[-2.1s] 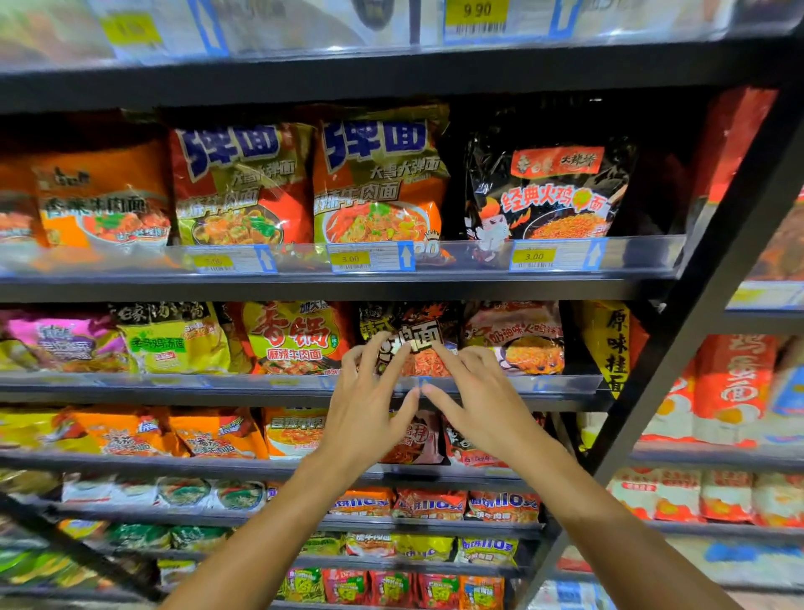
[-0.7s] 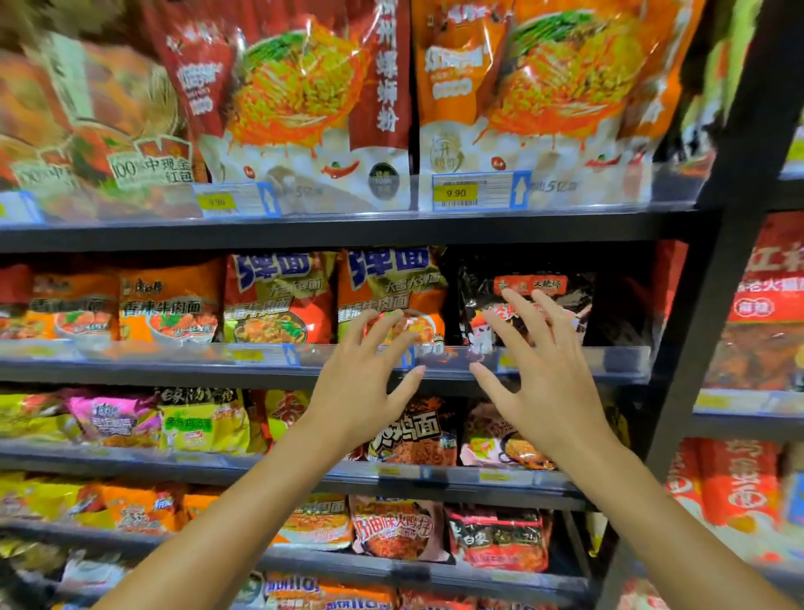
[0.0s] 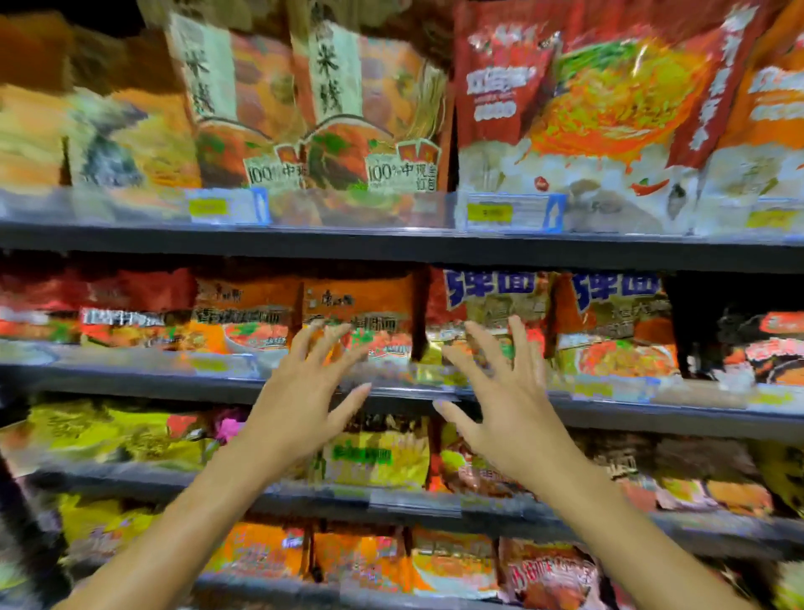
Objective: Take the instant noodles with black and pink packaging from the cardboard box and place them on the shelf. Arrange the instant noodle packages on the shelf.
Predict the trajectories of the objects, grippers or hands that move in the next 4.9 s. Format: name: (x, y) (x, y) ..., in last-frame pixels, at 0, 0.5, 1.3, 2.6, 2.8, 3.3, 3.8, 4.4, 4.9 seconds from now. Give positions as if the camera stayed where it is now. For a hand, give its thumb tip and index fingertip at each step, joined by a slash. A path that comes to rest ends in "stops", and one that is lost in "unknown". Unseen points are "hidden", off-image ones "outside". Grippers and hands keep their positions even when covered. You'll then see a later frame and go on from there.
left hand: (366, 387)/(363, 352) (347, 386)/(354, 341) (250, 378)/(263, 343) (67, 348)/(65, 306) (72, 356)/(77, 317) (89, 368)/(102, 325) (55, 409)/(61, 354) unknown
right hand: (440, 400)/(445, 349) (390, 391)/(393, 337) (307, 385)/(321, 337) (118, 367)/(125, 326) (125, 366)/(131, 327) (141, 364)/(149, 326) (194, 382)/(195, 335) outside outside

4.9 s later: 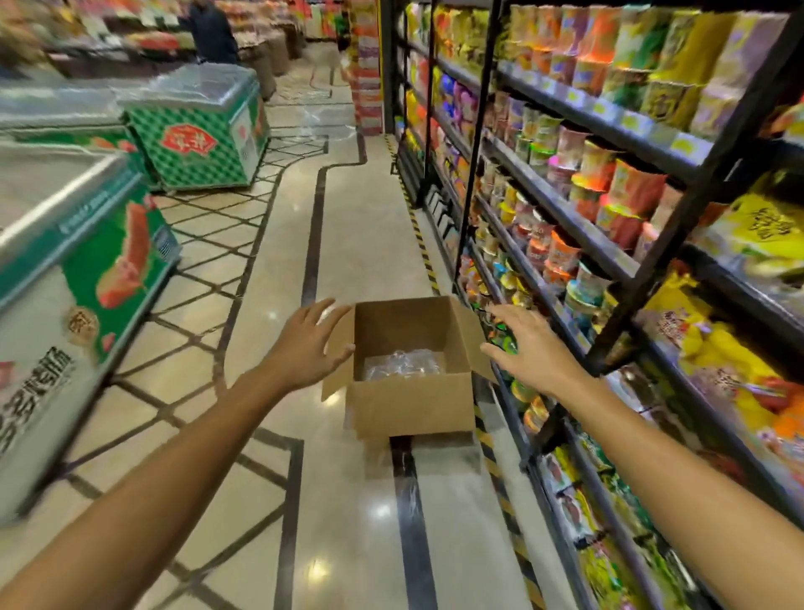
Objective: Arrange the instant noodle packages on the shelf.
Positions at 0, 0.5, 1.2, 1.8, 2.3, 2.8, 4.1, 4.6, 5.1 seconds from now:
open brown cardboard box: (407, 367) (407, 367) (407, 367) (408, 366) (409, 366) (407, 363) (369, 257) (343, 229) (314, 204)
left hand: (354, 344)/(346, 302) (368, 336)/(361, 311) (378, 319)/(365, 315) (366, 372)/(352, 360) (361, 378)/(357, 354) (354, 366)/(351, 347) (295, 246)/(288, 230) (266, 213)/(260, 199) (251, 181)/(245, 170)
right hand: (481, 342)/(488, 305) (469, 329)/(477, 305) (461, 316)/(467, 305) (458, 364)/(466, 353) (469, 371)/(466, 352) (467, 360)/(463, 344) (439, 237)/(437, 219) (401, 208)/(399, 192) (361, 176)/(358, 164)

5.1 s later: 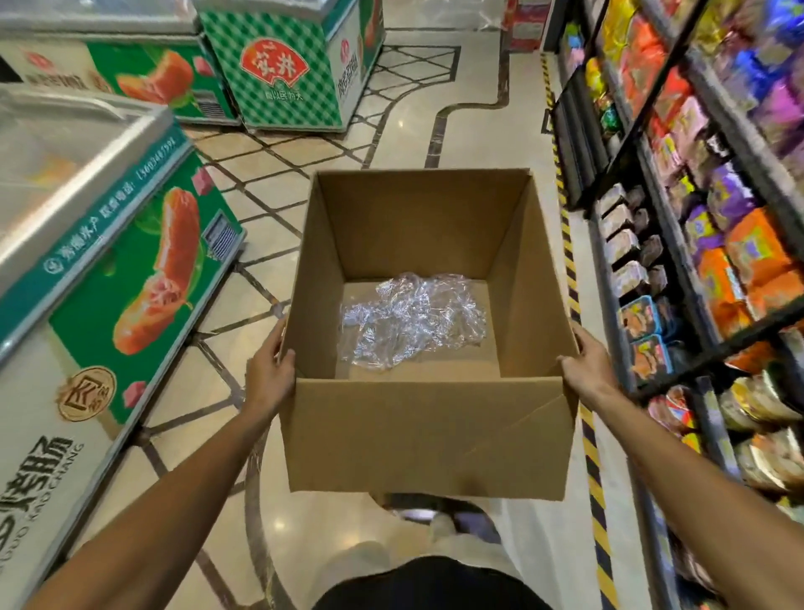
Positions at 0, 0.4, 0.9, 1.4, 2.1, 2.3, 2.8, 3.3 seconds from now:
open brown cardboard box: (426, 327) (380, 197) (362, 100) (376, 40) (377, 7) (381, 5) (383, 13) (380, 49)
left hand: (290, 350)/(282, 313) (276, 216)/(271, 189) (283, 103)/(279, 85) (311, 39)/(308, 29) (326, 10)/(325, 1) (333, 6)/outside (343, 16)/(342, 8) (346, 53)/(344, 51)
right hand: (561, 357)/(560, 315) (481, 210)/(486, 185) (438, 108)/(445, 91) (437, 47)/(440, 34) (420, 5)/outside (421, 4)/outside (417, 17)/(422, 13) (410, 56)/(414, 50)

